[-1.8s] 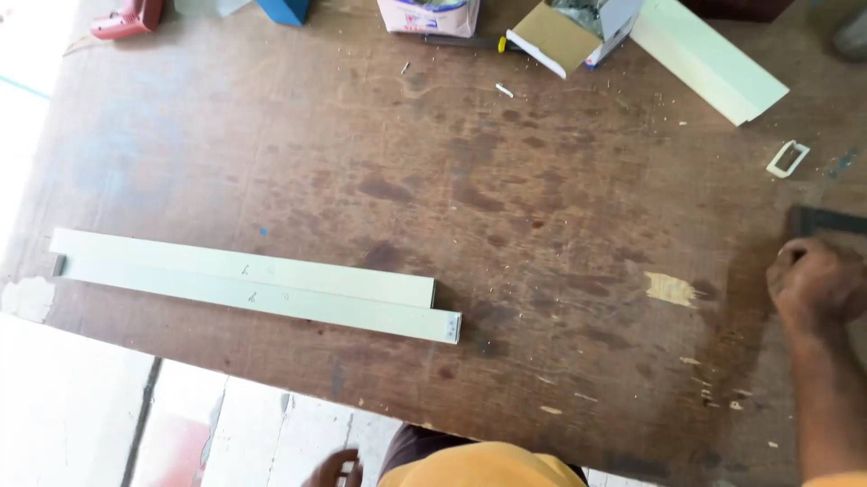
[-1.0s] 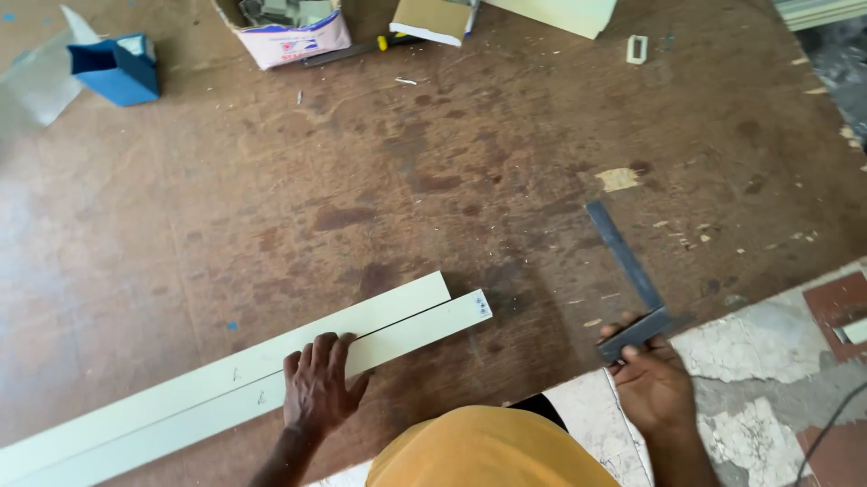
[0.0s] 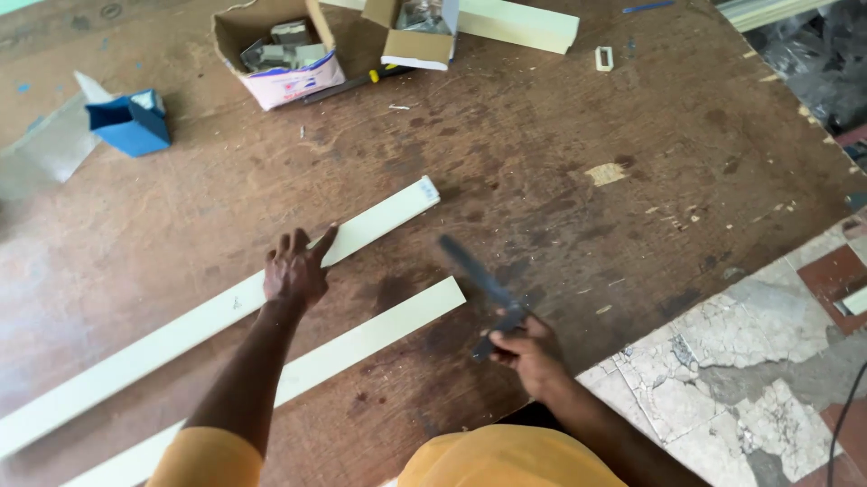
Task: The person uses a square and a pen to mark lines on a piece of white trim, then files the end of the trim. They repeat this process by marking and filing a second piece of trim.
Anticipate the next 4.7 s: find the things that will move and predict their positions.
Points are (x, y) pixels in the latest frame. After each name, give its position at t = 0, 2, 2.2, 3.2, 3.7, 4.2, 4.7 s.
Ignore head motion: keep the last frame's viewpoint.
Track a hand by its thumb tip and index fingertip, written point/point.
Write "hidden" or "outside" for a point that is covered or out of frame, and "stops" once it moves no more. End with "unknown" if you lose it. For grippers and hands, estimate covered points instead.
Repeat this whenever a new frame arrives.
white trim with end bracket: (237, 302) (253, 284) stops
metal try square: (497, 295) (467, 291) (462, 297) (482, 293) stops
blue pen: (648, 7) hidden (692, 133) (586, 267) (565, 270) (550, 268) (557, 288)
left hand: (320, 269)/(334, 226) (483, 335)/(479, 310) (478, 343)/(473, 310) (498, 346)/(488, 308) stops
right hand: (498, 332)/(501, 317) (625, 113)/(630, 103) (693, 177)/(700, 186) (537, 305)/(523, 299) (525, 307)/(511, 296) (518, 307)/(505, 295) (530, 319)/(517, 315)

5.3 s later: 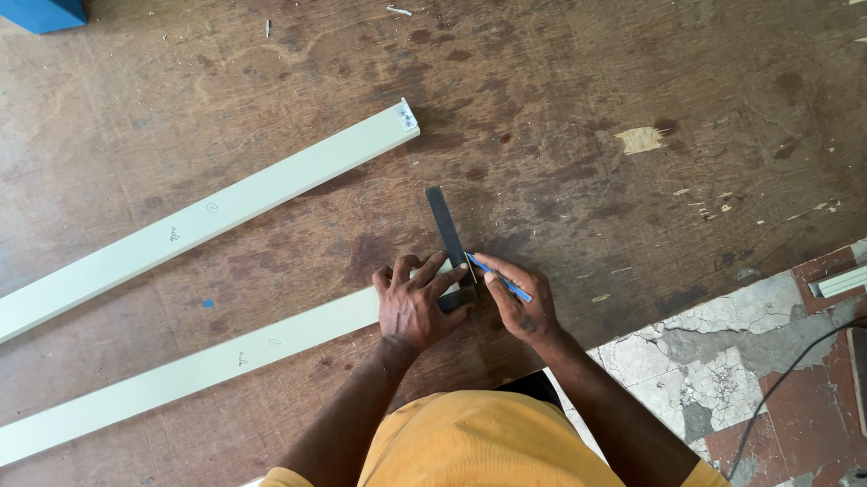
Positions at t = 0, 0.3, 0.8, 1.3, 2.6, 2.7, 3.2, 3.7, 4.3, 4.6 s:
white trim with end bracket: (192, 225) (192, 225) (192, 225) (192, 225) (192, 225) (155, 237) (76, 54) (167, 268) (208, 337) (191, 356)
white trim piece: (242, 356) (242, 356) (242, 356) (242, 356) (221, 281) (209, 263) (133, 81) (184, 285) (209, 302) (209, 302)
metal try square: (452, 246) (451, 246) (453, 245) (455, 239) (566, 238) (567, 237) (572, 236) (567, 235) (571, 232) (567, 245)
blue pen: (499, 277) (497, 277) (498, 276) (513, 283) (600, 277) (600, 277) (605, 275) (598, 271) (607, 263) (609, 266)
left hand: (466, 311)/(460, 269) (465, 311)/(458, 270) (464, 311)/(458, 270) (465, 306)/(459, 265) (270, 292)/(232, 222) (258, 273)/(198, 193) (142, 171)/(4, 70) outside (153, 335)/(148, 363) (402, 313)/(385, 266)
right hand: (489, 274)/(480, 254) (486, 273)/(477, 253) (487, 272)/(477, 256) (500, 279)/(488, 270) (572, 281)/(582, 267) (575, 280)/(584, 263) (581, 283)/(590, 261) (577, 279)/(584, 259) (569, 267)/(588, 255) (572, 267)/(591, 260)

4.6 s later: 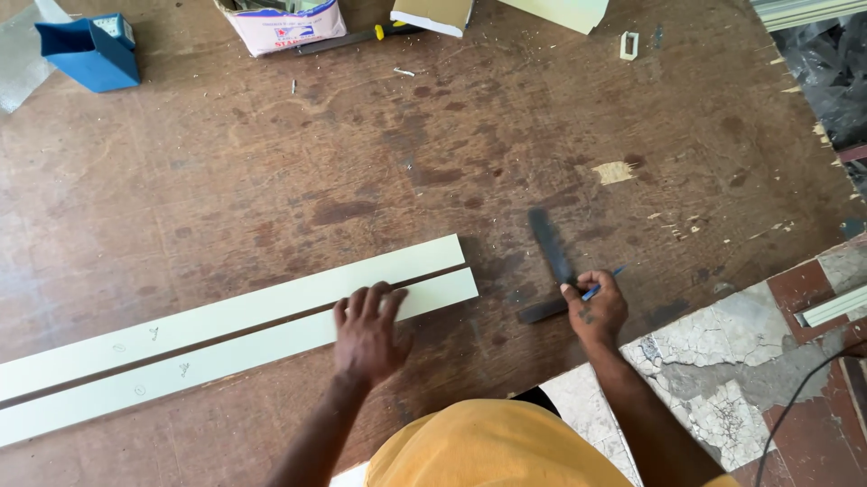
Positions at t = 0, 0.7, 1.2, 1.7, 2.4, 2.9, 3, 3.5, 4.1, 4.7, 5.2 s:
white trim with end bracket: (210, 364) (238, 387) stops
metal try square: (559, 266) (480, 280) stops
blue pen: (599, 285) (528, 306) (532, 310) (531, 314) (535, 311) (526, 315) (526, 314) (536, 319) (527, 311) (529, 308) (549, 344)
left hand: (408, 328)/(393, 283) (482, 344)/(487, 292) (487, 337)/(486, 290) (490, 336)/(485, 290) (488, 345)/(486, 296) stops
right hand: (565, 287)/(582, 280) (493, 315)/(509, 306) (501, 312)/(513, 311) (500, 313)/(510, 313) (538, 300)/(521, 286) (519, 309)/(510, 295) (520, 308)/(510, 294) (525, 312)/(512, 306) (517, 308)/(506, 293) (521, 305)/(510, 291) (537, 333)/(525, 336)

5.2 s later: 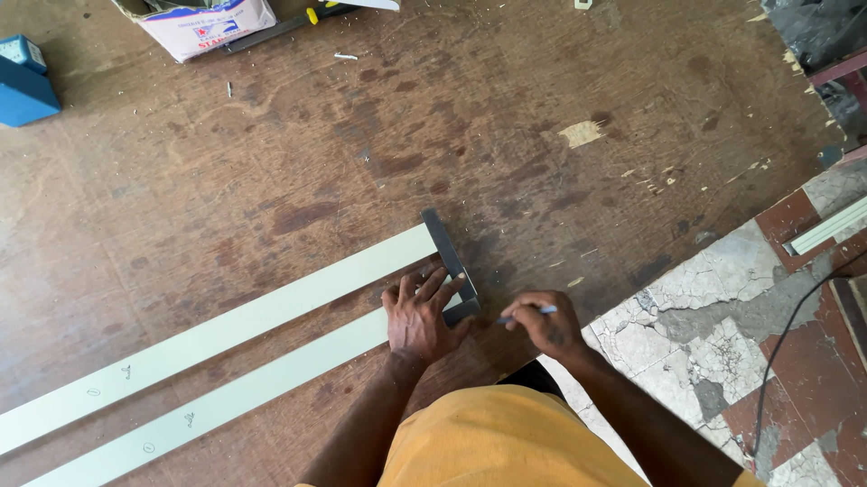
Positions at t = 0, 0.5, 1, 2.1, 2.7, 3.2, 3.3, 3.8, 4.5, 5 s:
metal try square: (451, 262) (451, 264) (452, 266) (451, 268) (402, 263) (411, 240) (412, 234) (420, 235) stops
blue pen: (528, 314) (495, 286) (504, 291) (523, 282) (496, 297) (519, 301) (523, 303) (502, 262) (474, 258) (461, 255)
left hand: (467, 323)/(456, 277) (465, 326)/(455, 281) (464, 328)/(457, 283) (460, 325)/(454, 281) (403, 292)/(392, 266) (419, 281)/(420, 258) (418, 281)/(418, 255) (432, 289)/(424, 259) stops
right hand: (516, 304)/(504, 309) (485, 285)/(477, 267) (494, 289)/(483, 279) (505, 272)/(493, 261) (475, 309)/(477, 304) (501, 311)/(500, 302) (502, 316)/(500, 306) (494, 255)/(475, 248) (466, 255)/(455, 235) (451, 252)/(442, 232)

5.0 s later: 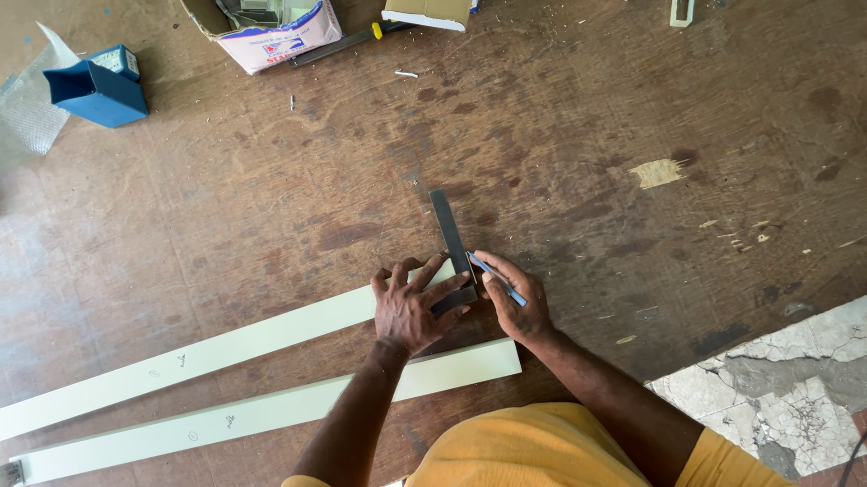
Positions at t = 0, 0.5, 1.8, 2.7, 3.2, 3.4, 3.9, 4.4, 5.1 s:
blue pen: (499, 280) (502, 287) (515, 296) (502, 276) (517, 284) (503, 267) (501, 270) (504, 272) (504, 276)
right hand: (488, 276)/(481, 252) (492, 281)/(481, 262) (495, 285)/(483, 273) (492, 271)/(482, 257) (494, 280)/(486, 274) (486, 262)/(481, 249) (485, 261)/(478, 249) (485, 266)/(478, 258) (487, 268)/(479, 257)

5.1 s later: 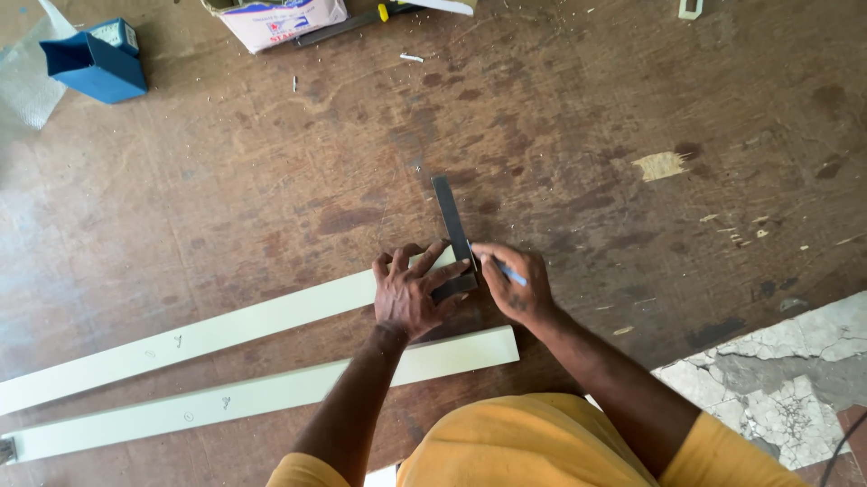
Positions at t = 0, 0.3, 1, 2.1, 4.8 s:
blue pen: (503, 269) (507, 278) (503, 269) (537, 294) (637, 3)
right hand: (487, 261)/(478, 250) (491, 270)/(482, 261) (486, 260)/(478, 248) (513, 281)/(502, 271) (585, 41)/outside

